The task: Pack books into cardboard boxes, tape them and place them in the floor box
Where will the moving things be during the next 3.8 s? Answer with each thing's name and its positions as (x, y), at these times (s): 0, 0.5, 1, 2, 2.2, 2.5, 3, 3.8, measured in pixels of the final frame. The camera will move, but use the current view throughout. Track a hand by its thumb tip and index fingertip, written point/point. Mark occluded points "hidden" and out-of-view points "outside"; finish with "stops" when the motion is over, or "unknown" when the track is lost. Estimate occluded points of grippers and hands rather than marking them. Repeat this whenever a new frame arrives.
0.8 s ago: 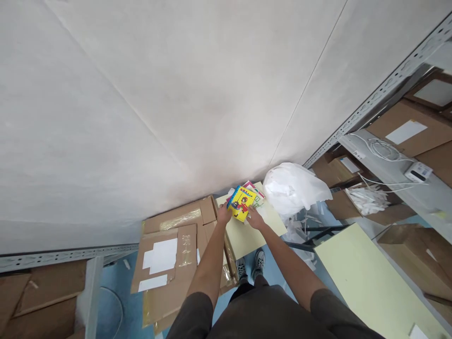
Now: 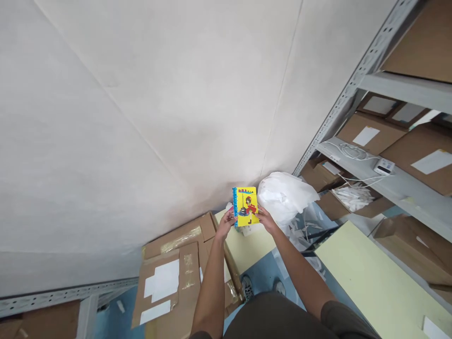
yellow children's book with blue spine: (246, 206) (304, 211) (430, 266) outside outside outside outside (396, 283)
left hand: (239, 216)/(238, 208) (292, 221)/(287, 208) (412, 270)/(397, 249) outside outside outside outside/(447, 243) (387, 285)/(378, 273)
right hand: (255, 213)/(254, 206) (321, 226)/(316, 218) outside/(448, 279) outside outside outside outside (420, 309)/(408, 303)

